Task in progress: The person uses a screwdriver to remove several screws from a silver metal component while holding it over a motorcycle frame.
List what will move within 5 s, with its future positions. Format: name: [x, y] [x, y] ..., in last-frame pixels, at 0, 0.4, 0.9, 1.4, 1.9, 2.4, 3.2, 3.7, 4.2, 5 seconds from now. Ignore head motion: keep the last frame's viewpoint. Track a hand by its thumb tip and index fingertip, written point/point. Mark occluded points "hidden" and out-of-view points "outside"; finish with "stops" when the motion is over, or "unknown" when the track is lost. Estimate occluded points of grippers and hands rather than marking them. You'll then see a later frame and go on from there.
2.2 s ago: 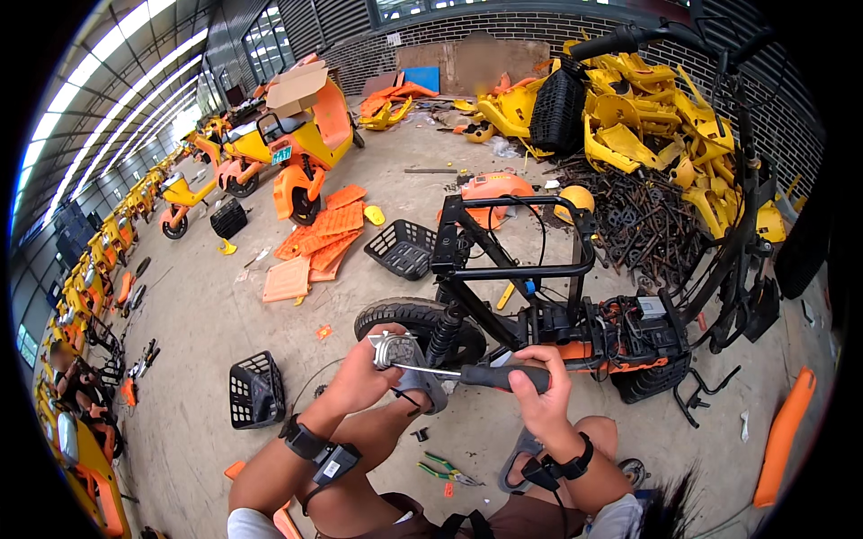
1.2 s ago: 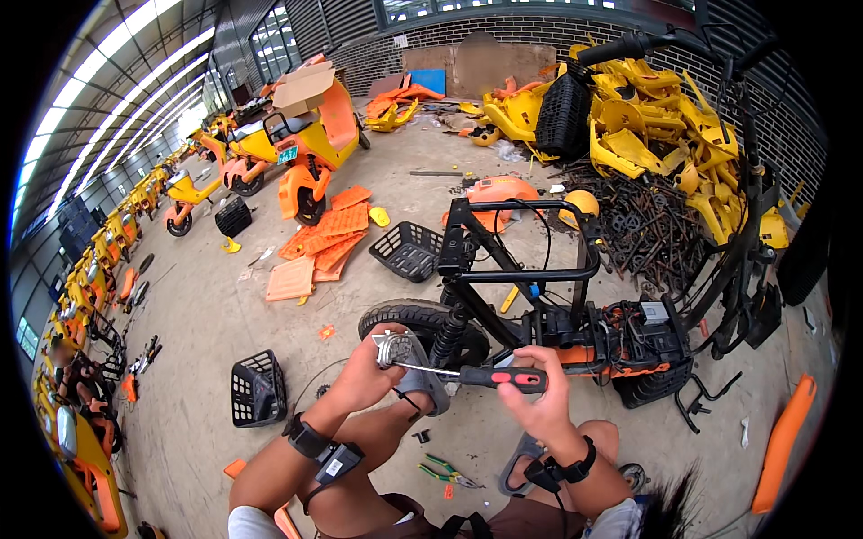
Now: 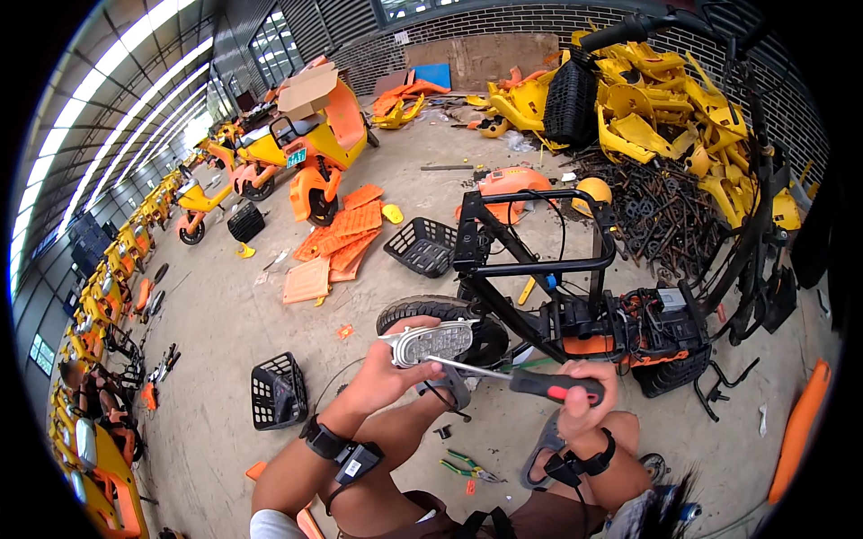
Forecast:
silver oval lamp unit with cable: [431, 342] [435, 340] [429, 341] [422, 341] [415, 353] [422, 356] stops
black and red screwdriver: [534, 383] [537, 370] [518, 371] [515, 362] [510, 365] [511, 368] [519, 367] stops
left hand: [442, 372]/[438, 325] [439, 363]/[436, 320] [431, 363]/[431, 329] [424, 360]/[417, 321] [427, 371]/[424, 336] [429, 373]/[427, 340] [431, 378]/[430, 343] [429, 377]/[429, 341] [434, 379]/[431, 340] [431, 372]/[431, 340]
right hand: [571, 395]/[578, 369] [572, 389]/[581, 364] [542, 388]/[559, 364] [535, 365]/[545, 352] [528, 372]/[542, 356] [530, 375]/[544, 358] [540, 366]/[550, 353] [541, 365]/[551, 352] [544, 366]/[553, 354] [541, 372]/[551, 356]

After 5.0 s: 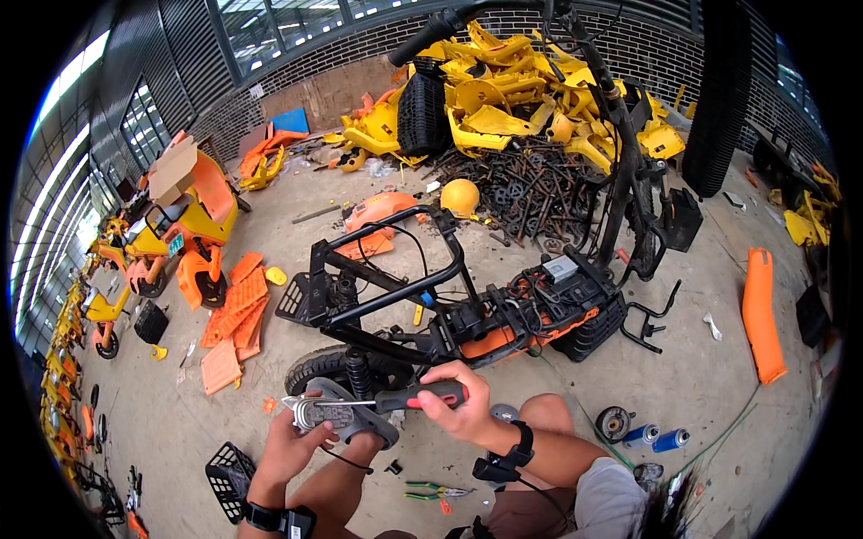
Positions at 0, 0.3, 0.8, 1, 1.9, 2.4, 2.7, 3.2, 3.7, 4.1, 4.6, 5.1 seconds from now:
silver oval lamp unit with cable: [321, 414] [320, 412] [313, 408] [320, 405] [315, 403] [310, 399] [310, 398] [309, 400] [320, 403] stops
left hand: [330, 425]/[320, 396] [330, 425]/[320, 395] [328, 423]/[319, 393] [329, 416]/[323, 386] [328, 415]/[317, 383] [324, 413]/[312, 380] [323, 413]/[309, 379] [325, 414]/[312, 379] [331, 416]/[320, 383] stops
right hand: [420, 397]/[427, 378] [418, 399]/[426, 376] [421, 403]/[426, 375] [425, 404]/[431, 372] [425, 393]/[431, 371] [421, 396]/[427, 371] [423, 396]/[431, 367] [425, 396]/[439, 353] stops

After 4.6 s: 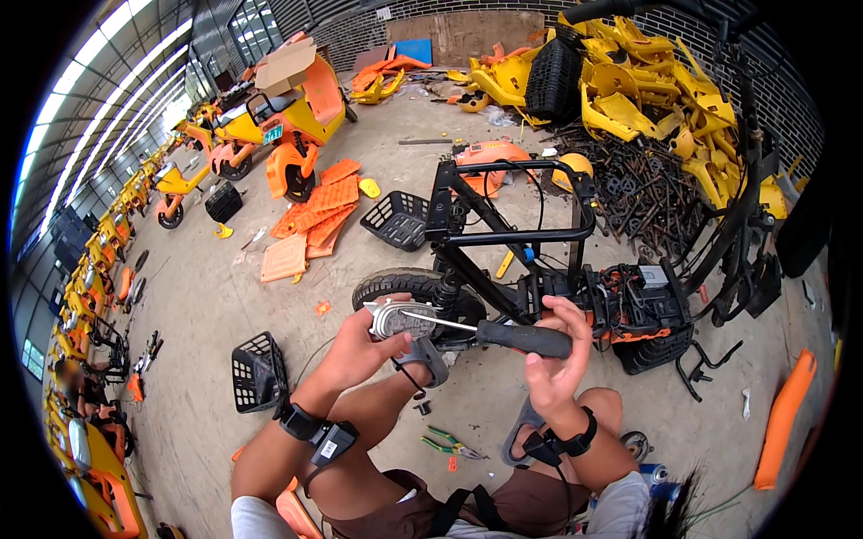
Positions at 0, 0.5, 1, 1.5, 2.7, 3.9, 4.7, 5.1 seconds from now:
silver oval lamp unit with cable: [402, 319] [403, 318] [403, 320] [403, 320] [393, 313] [368, 308] [388, 298] [384, 299]
black and red screwdriver: [500, 334] [500, 336] [502, 332] [503, 331] [502, 331] [481, 331] stops
left hand: [412, 336]/[414, 303] [411, 336]/[410, 299] [410, 337]/[410, 299] [410, 335]/[411, 299] [403, 317]/[406, 297] [387, 313]/[383, 293] [398, 307]/[393, 288] [397, 307]/[392, 289]
right hand: [531, 350]/[559, 306] [524, 358]/[556, 306] [531, 352]/[564, 304] [535, 348]/[562, 305] [531, 351]/[560, 312] [521, 348]/[538, 300] stops

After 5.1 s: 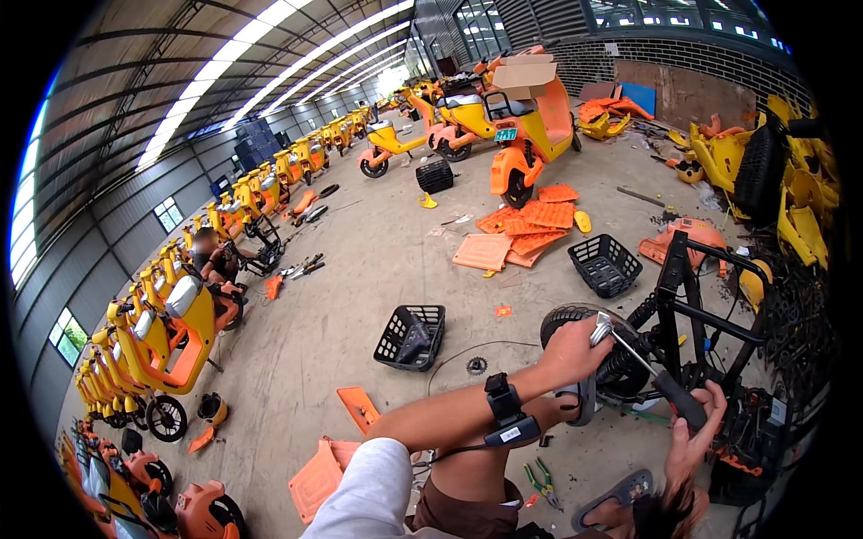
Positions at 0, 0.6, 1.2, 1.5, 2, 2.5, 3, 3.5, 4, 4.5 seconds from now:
silver oval lamp unit with cable: [601, 329] [602, 330] [601, 329] [602, 330] [599, 335] [599, 337] [598, 344] [599, 345] [570, 338] [567, 340]
black and red screwdriver: [666, 384] [666, 384] [664, 386] [665, 385] [660, 387] [660, 386] [659, 396] [666, 393] [639, 396] [644, 398]
left hand: [610, 340]/[610, 324] [609, 340]/[611, 323] [608, 340]/[610, 323] [609, 343]/[611, 325] [599, 356]/[611, 324] [596, 356]/[609, 327] [593, 365]/[606, 342] [590, 362]/[598, 347] [572, 343]/[576, 332] [574, 344]/[574, 334]
right hand: [690, 411]/[711, 382] [690, 409]/[708, 384] [685, 414]/[705, 383] [691, 408]/[705, 384] [689, 408]/[697, 392] [688, 405]/[692, 396] [666, 426]/[681, 400] [676, 404]/[678, 398] [637, 418]/[648, 397] [645, 412]/[649, 396]

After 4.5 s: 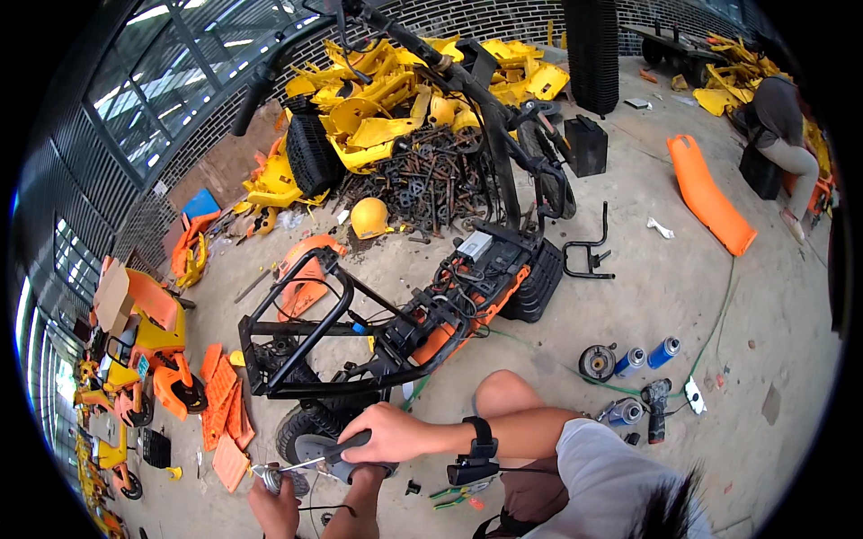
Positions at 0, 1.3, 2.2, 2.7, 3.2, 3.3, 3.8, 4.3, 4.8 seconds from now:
silver oval lamp unit with cable: [279, 480] [282, 451] [286, 448] [321, 439] [290, 468] [285, 468] [279, 473] [268, 479] [269, 482]
black and red screwdriver: [340, 449] hidden hidden [595, 366] [608, 411] [604, 413] [603, 417] [561, 430] [562, 427]
left hand: [284, 477]/[277, 470] [283, 458]/[278, 443] [278, 463]/[273, 450] [297, 458]/[309, 451] [265, 472]/[278, 469] [259, 472]/[272, 465] [254, 472]/[269, 469] [245, 479]/[259, 478] [248, 478]/[259, 483]

